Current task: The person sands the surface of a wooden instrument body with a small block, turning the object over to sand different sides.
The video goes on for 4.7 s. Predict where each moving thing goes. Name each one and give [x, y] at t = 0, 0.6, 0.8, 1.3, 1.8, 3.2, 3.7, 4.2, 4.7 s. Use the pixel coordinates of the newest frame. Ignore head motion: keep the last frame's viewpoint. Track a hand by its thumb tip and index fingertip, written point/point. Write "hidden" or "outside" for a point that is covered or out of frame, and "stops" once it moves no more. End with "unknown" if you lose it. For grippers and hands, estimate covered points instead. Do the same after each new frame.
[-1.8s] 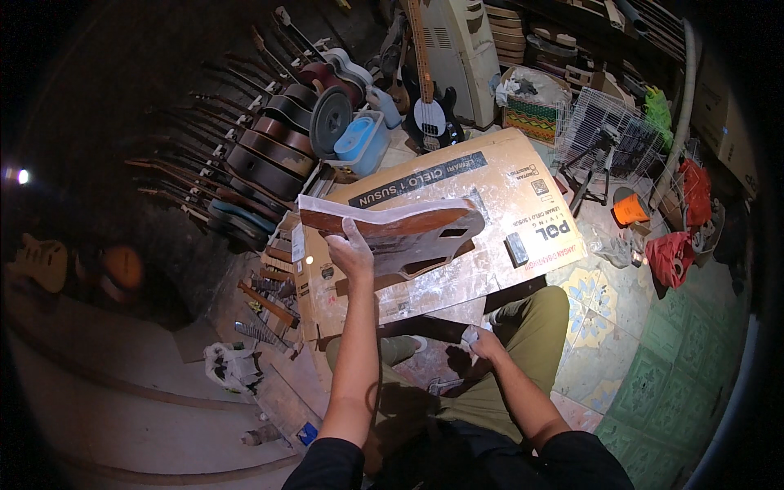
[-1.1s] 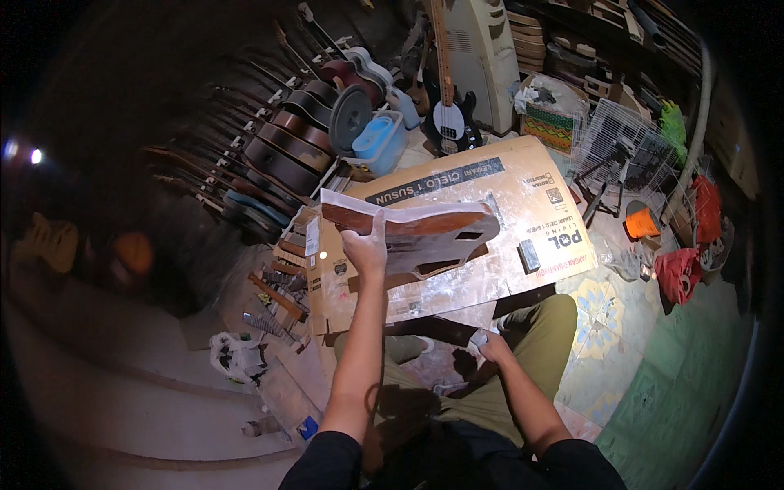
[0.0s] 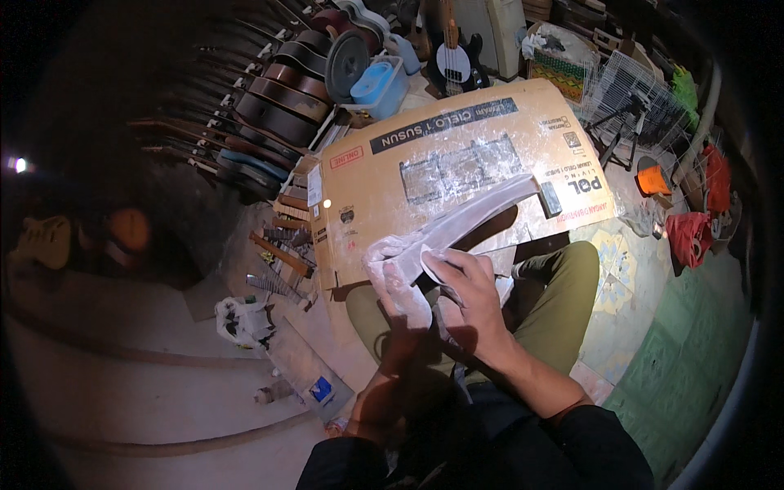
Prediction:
gray sandpaper sheet: [431, 265] [415, 276] [416, 271] [413, 273] [410, 275] [406, 269] stops
left hand: [380, 263]/[392, 247] [367, 298]/[374, 282] [397, 296]/[386, 292] [391, 288]/[394, 278] [391, 289]/[379, 281] [395, 279]/[383, 268] [397, 277]/[385, 265] [399, 271]/[386, 258] [401, 268]/[387, 255]
right hand: [446, 299]/[428, 259] [430, 313]/[421, 269] [429, 307]/[419, 268] [430, 307]/[411, 271] [429, 306]/[415, 265] [421, 298]/[400, 267] [425, 300]/[402, 274] [426, 297]/[402, 263] [429, 295]/[402, 261]

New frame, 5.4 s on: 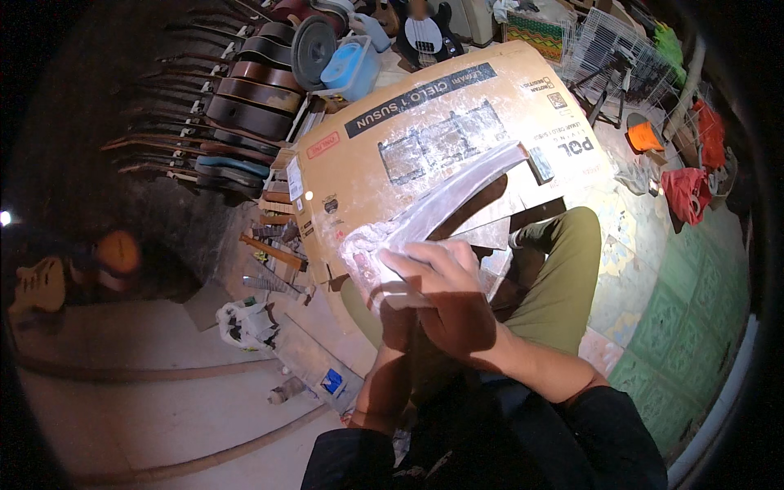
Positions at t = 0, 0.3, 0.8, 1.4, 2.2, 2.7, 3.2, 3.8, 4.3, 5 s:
wooden guitar body: [437, 203] [438, 201] [441, 204] [439, 203] [446, 198] [446, 195] [444, 193] [438, 184] [426, 179] [417, 144]
gray sandpaper sheet: [391, 266] [401, 261] [399, 259] [394, 266] [513, 156] [503, 160] [502, 159] [423, 222] [518, 215] [493, 259]
left hand: [403, 268]/[383, 256] [404, 269]/[384, 257] [407, 270]/[385, 259] [406, 265]/[382, 253] [401, 230]/[381, 230] [391, 222]/[376, 225] [386, 213]/[375, 220] [368, 203]/[356, 206] [357, 173]/[335, 177] [372, 126]/[320, 129]
right hand: [414, 290]/[388, 258] [421, 283]/[398, 251] [423, 286]/[397, 251] [429, 290]/[396, 253] [511, 196]/[501, 157] [511, 190]/[498, 156] [515, 189]/[503, 160] [445, 241]/[418, 183] [511, 214]/[512, 206] [495, 265]/[491, 254]

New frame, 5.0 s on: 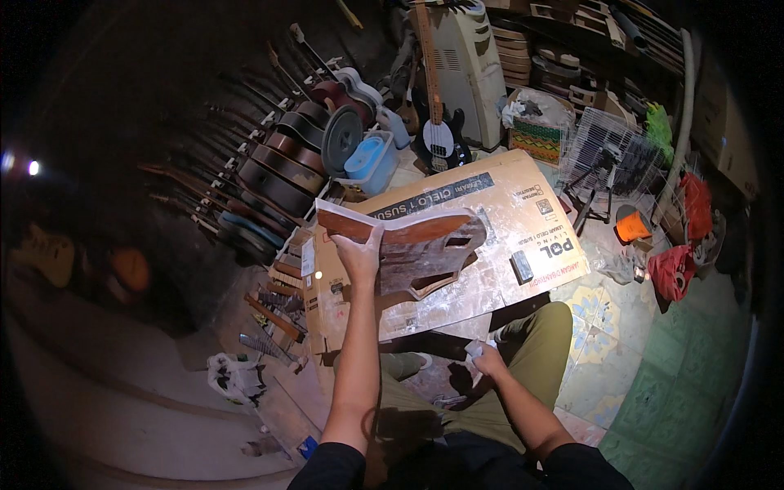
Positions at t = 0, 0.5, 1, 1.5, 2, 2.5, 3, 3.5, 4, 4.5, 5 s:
wooden guitar body: [413, 247] [409, 251] [418, 251] [414, 255] [386, 279] [374, 301] [424, 284] [420, 284] [408, 286] [400, 288] [400, 288]
gray sandpaper sheet: [474, 352] [474, 354] [480, 352] [486, 350] [491, 279] [445, 262] [518, 242] [514, 252] [504, 238] [478, 221] [440, 204]
small dark sanding block: [521, 267] [521, 267] [521, 267] [521, 267] [521, 267] [521, 267] hidden hidden hidden [522, 254] [468, 199]
left hand: [378, 228]/[335, 223] [356, 225]/[337, 225] [382, 228]/[355, 238] [358, 234]/[358, 247] [301, 287]/[306, 299] [301, 317]/[306, 314] [353, 300]/[358, 292] [354, 293]/[324, 302] [493, 236]/[479, 222] [455, 219]/[448, 213] [418, 206]/[419, 204]
right hand: [475, 357]/[473, 347] [474, 361]/[471, 354] [476, 359]/[476, 354] [483, 357]/[482, 351] [480, 285]/[486, 277] [443, 259]/[436, 250] [515, 236]/[507, 224] [516, 246]/[510, 234] [504, 242]/[497, 236] [518, 261]/[522, 255] [458, 220]/[466, 183]

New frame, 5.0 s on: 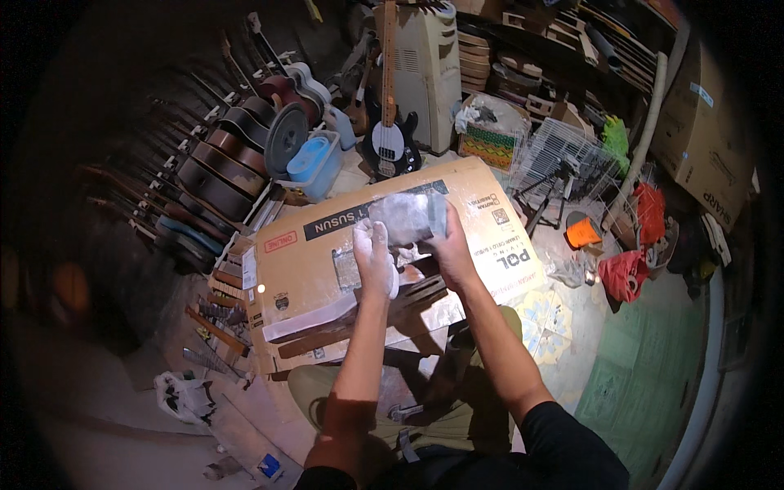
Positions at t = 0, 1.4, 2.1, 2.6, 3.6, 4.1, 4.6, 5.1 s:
wooden guitar body: [353, 309] [353, 309] [353, 309] [355, 307] [363, 317] stops
gray sandpaper sheet: [402, 218] [415, 222] [407, 224] [484, 251] [470, 278] [466, 277] [472, 271] [481, 257]
small dark sanding block: [437, 216] [409, 221] [412, 226] [485, 255] [465, 276] [463, 275] [470, 269] [477, 261]
left hand: [378, 221]/[378, 217] [408, 227]/[387, 214] [397, 237]/[381, 220] [421, 290]/[391, 261] [413, 290]/[401, 284] [418, 299]/[401, 286] [424, 302]/[405, 284] [419, 285]/[404, 276]
right hand: [421, 235]/[430, 195] [417, 230]/[418, 203] [407, 237]/[410, 201] [477, 253]/[490, 229] [463, 274]/[473, 256] [461, 268]/[470, 253] [467, 265]/[473, 249] [482, 254]/[478, 238]

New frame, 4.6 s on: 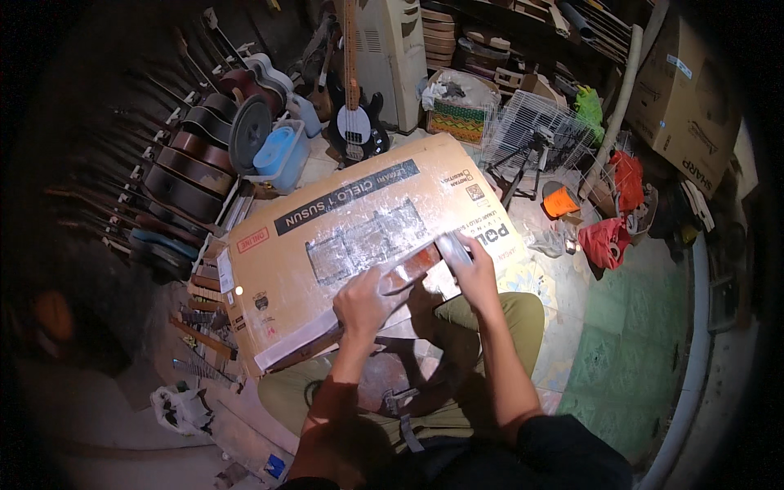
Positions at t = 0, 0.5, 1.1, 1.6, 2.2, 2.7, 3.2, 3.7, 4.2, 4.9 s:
wooden guitar body: [347, 307] [350, 311] [345, 315] [341, 315] [344, 316] [341, 325] [341, 316] [347, 318] [350, 310] [342, 306]
gray sandpaper sheet: [453, 251] [461, 237] [428, 257] [425, 258] [438, 243] [422, 257] [439, 253] [448, 243] [454, 234] [421, 260]
small dark sanding block: [451, 251] [457, 241] [427, 259] [424, 261] [437, 244] [420, 259] [438, 254] [447, 244] [453, 235] [420, 261]
left hand: [406, 287]/[385, 271] [399, 271]/[383, 263] [392, 272]/[388, 261] [393, 274]/[390, 258] [400, 280]/[397, 264] [398, 283]/[400, 267] [405, 277]/[394, 261] [400, 278]/[391, 264] [396, 273]/[384, 263] [395, 275]/[370, 263]
right hand: [448, 245]/[453, 229] [462, 234]/[457, 217] [428, 262]/[435, 239] [429, 254]/[440, 232] [433, 247]/[440, 223] [431, 257]/[431, 230] [440, 250]/[450, 232] [439, 251]/[450, 232] [437, 249]/[450, 233] [413, 267]/[425, 244]

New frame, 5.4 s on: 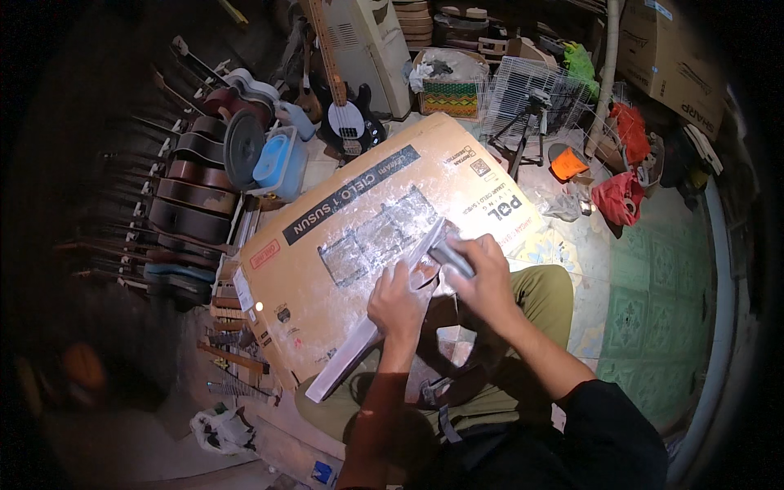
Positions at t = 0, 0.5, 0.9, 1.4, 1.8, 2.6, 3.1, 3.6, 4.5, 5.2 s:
gray sandpaper sheet: [451, 256] [450, 260] [468, 226] [460, 238] [464, 225] [473, 220] [468, 223] [450, 248] [468, 211] [441, 245]
small dark sanding block: [450, 257] [449, 261] [467, 227] [459, 239] [463, 226] [472, 222] [467, 224] [449, 250] [467, 212] [440, 246]
left hand: [410, 278]/[402, 263] [405, 282]/[403, 265] [424, 268]/[404, 268] [404, 274]/[403, 261] [402, 276]/[403, 261] [412, 279]/[414, 266] [408, 280]/[410, 265] [411, 279]/[408, 264] [405, 277]/[407, 263] [401, 274]/[403, 261]
right hand: [452, 257]/[457, 232] [456, 259]/[462, 237] [455, 244]/[461, 223] [450, 248]/[458, 226] [457, 236]/[464, 219] [461, 234]/[469, 216] [455, 242]/[463, 220] [448, 254]/[458, 232] [455, 226]/[461, 208] [441, 247]/[449, 223]

